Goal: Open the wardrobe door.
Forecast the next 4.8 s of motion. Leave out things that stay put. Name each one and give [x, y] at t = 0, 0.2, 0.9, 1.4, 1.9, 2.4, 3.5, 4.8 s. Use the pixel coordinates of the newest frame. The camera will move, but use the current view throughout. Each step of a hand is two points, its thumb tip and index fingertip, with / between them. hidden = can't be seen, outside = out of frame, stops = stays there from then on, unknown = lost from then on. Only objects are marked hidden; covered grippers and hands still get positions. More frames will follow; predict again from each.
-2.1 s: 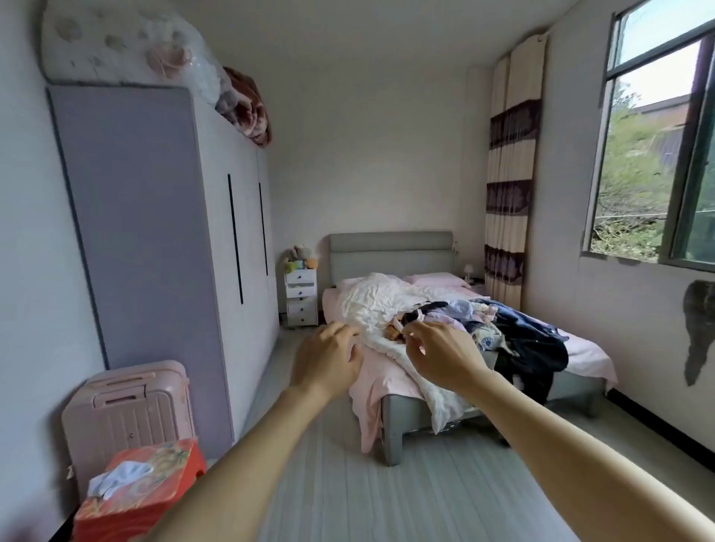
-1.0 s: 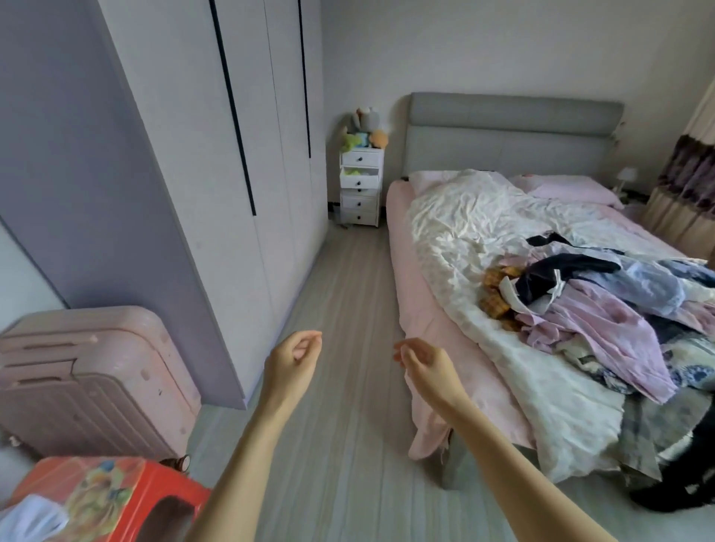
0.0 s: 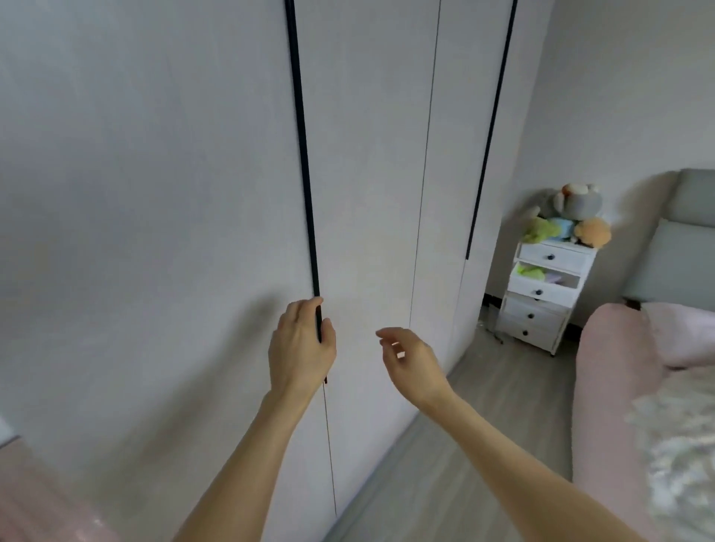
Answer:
wardrobe door with black handle: [168, 263] [168, 263] [142, 297] [237, 329] [155, 511] outside stops
plain wardrobe door: [369, 229] [369, 229] [369, 229] [369, 229] [369, 229] [369, 229] [396, 97] [540, 119]
left hand: [321, 320]/[316, 296] [312, 261]/[300, 244] [317, 246]/[309, 245] [401, 331]/[413, 326] outside outside [359, 158]/[360, 109] [603, 152]/[628, 102]
right hand: [386, 342]/[373, 331] [359, 276]/[353, 252] [346, 273]/[323, 247] [399, 344]/[373, 333] outside [343, 466]/[305, 492] [390, 176]/[371, 142] [609, 188]/[604, 160]

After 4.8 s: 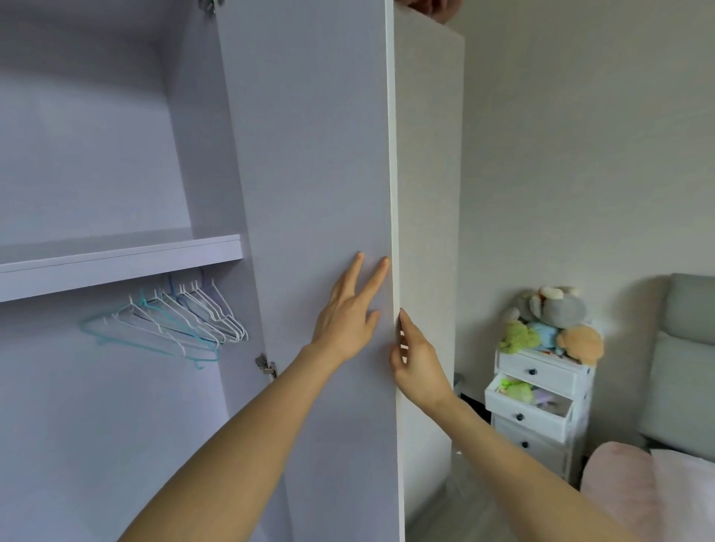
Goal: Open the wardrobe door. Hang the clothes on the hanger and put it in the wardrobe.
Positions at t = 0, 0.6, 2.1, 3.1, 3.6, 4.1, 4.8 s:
plain wardrobe door: [324, 263] [281, 328] stops
left hand: [375, 306]/[380, 254] [74, 529]/[81, 491] unknown
right hand: [396, 347]/[398, 309] [153, 522]/[140, 509] unknown

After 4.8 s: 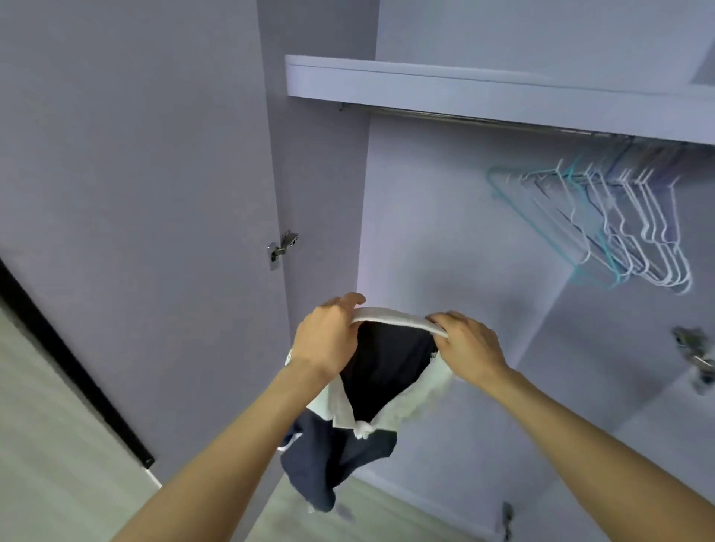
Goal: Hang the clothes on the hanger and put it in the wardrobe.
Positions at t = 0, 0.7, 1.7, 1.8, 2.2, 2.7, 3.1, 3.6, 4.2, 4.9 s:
navy top with white collar: [357, 402] [465, 299] [434, 303] [434, 301] [433, 295] [393, 332] [411, 298] [398, 312] [381, 292] [401, 304]
white wire hanger: hidden [573, 201] [559, 207] [552, 201] [525, 246] [474, 280] [435, 251] [441, 260] [413, 250] [419, 264]
left hand: [346, 312]/[361, 290] [469, 224]/[477, 218] [450, 235]/[446, 227] [451, 232]/[447, 226] [439, 230]/[436, 226] [408, 253]/[404, 252] [418, 232]/[425, 228] [356, 245]/[365, 227] [384, 196]/[401, 197] [320, 252]/[335, 242]
right hand: [440, 328]/[423, 316] [575, 231]/[594, 222] [575, 213]/[565, 216] [576, 215]/[567, 210] [517, 289]/[521, 298] [522, 273]/[514, 295] [474, 247]/[485, 266] [492, 248]/[485, 264] [451, 263]/[446, 256] [466, 236]/[461, 229]

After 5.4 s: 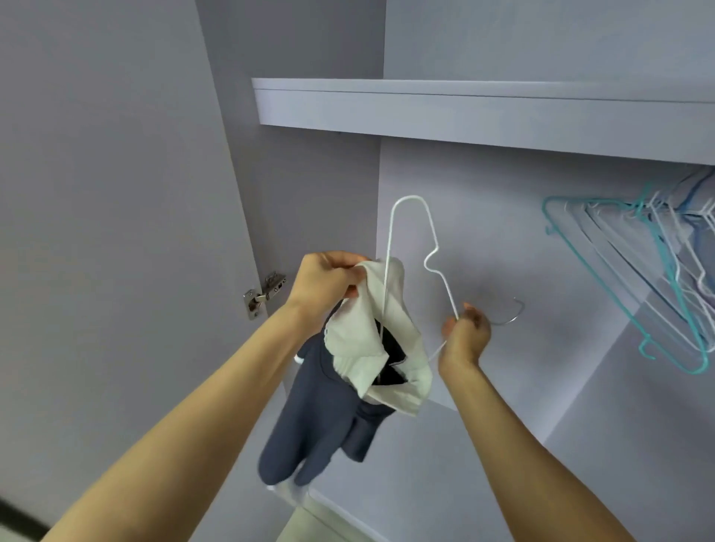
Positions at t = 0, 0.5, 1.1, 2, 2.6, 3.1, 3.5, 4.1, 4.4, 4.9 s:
navy top with white collar: [346, 380] [338, 361] [332, 367] [297, 355] [292, 340] [312, 354] [281, 365] [286, 354] [291, 370] [331, 405]
white wire hanger: [425, 302] [377, 305] [391, 287] [348, 266] [363, 290] [351, 341] [353, 280] [320, 298] [325, 305] [337, 322]
left hand: [357, 277]/[372, 270] [264, 250]/[283, 243] [325, 271]/[327, 259] [313, 224]/[316, 210] [234, 246]/[250, 234] [251, 254]/[280, 246] [262, 208]/[282, 199] [184, 232]/[195, 222] [203, 256]/[219, 254] [269, 282]/[272, 269]
right hand: [464, 313]/[459, 303] [435, 290]/[423, 288] [434, 304]/[426, 294] [373, 290]/[363, 286] [410, 268]/[397, 269] [386, 263]/[377, 267] [370, 297]/[361, 300] [374, 282]/[370, 277] [339, 269]/[344, 284] [351, 294]/[341, 300]

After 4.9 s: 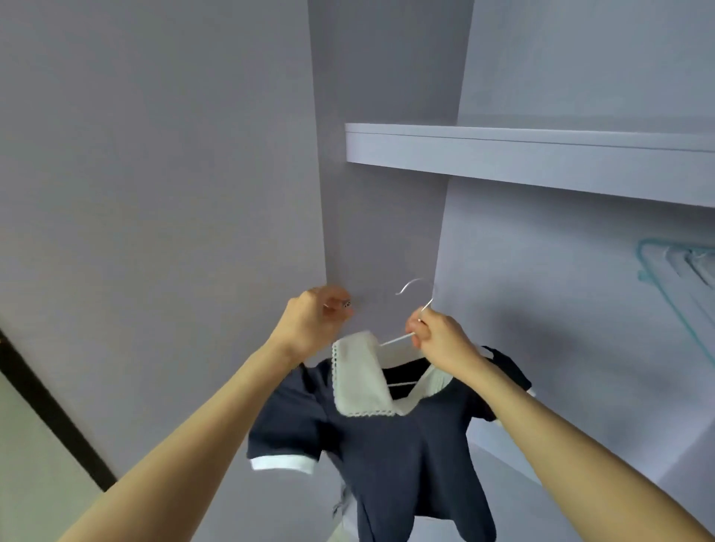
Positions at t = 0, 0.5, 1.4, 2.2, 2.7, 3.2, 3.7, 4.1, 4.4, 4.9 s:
navy top with white collar: [391, 436] [422, 394] [449, 437] [413, 391] [422, 409] [509, 409] [495, 434] [446, 332] [436, 297] [415, 296]
white wire hanger: [402, 352] [475, 329] [475, 349] [405, 301] [450, 332] [487, 326] [487, 318] [450, 246] [435, 218] [422, 218]
left hand: [345, 307]/[348, 294] [317, 339]/[323, 318] [410, 345]/[424, 350] [350, 298]/[369, 290] [404, 303]/[415, 304] [409, 328]/[408, 298] [406, 294]/[403, 267] [391, 236]/[391, 184] [392, 205]/[399, 145] [380, 224]/[389, 171]
right hand: [418, 327]/[408, 331] [512, 327]/[500, 325] [527, 342]/[521, 323] [564, 352]/[561, 368] [516, 379]/[537, 389] [594, 367]/[619, 383] [548, 354]/[557, 363] [483, 279]/[489, 260] [462, 249]/[468, 227] [423, 262]/[430, 240]

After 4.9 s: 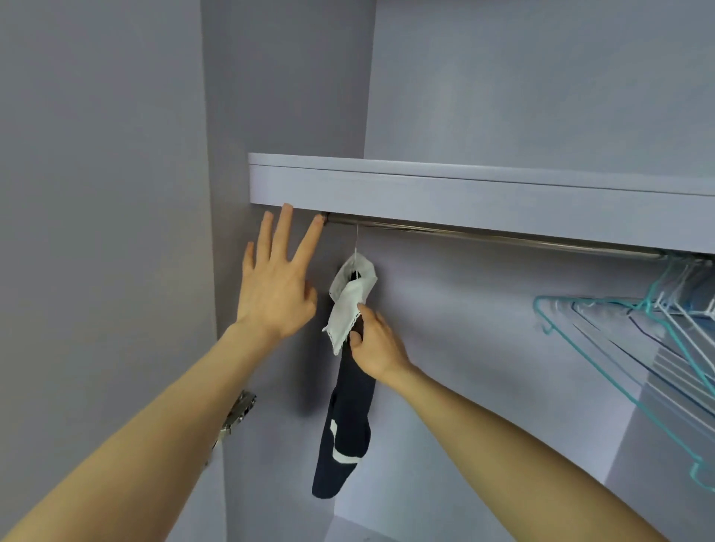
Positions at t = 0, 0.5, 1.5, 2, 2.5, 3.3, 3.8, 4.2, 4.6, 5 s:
navy top with white collar: [349, 380] [334, 361] hidden hidden hidden hidden hidden hidden hidden hidden
left hand: [300, 284]/[312, 214] outside/[184, 493] unknown
right hand: [354, 331]/[358, 303] [313, 530]/[289, 519] unknown

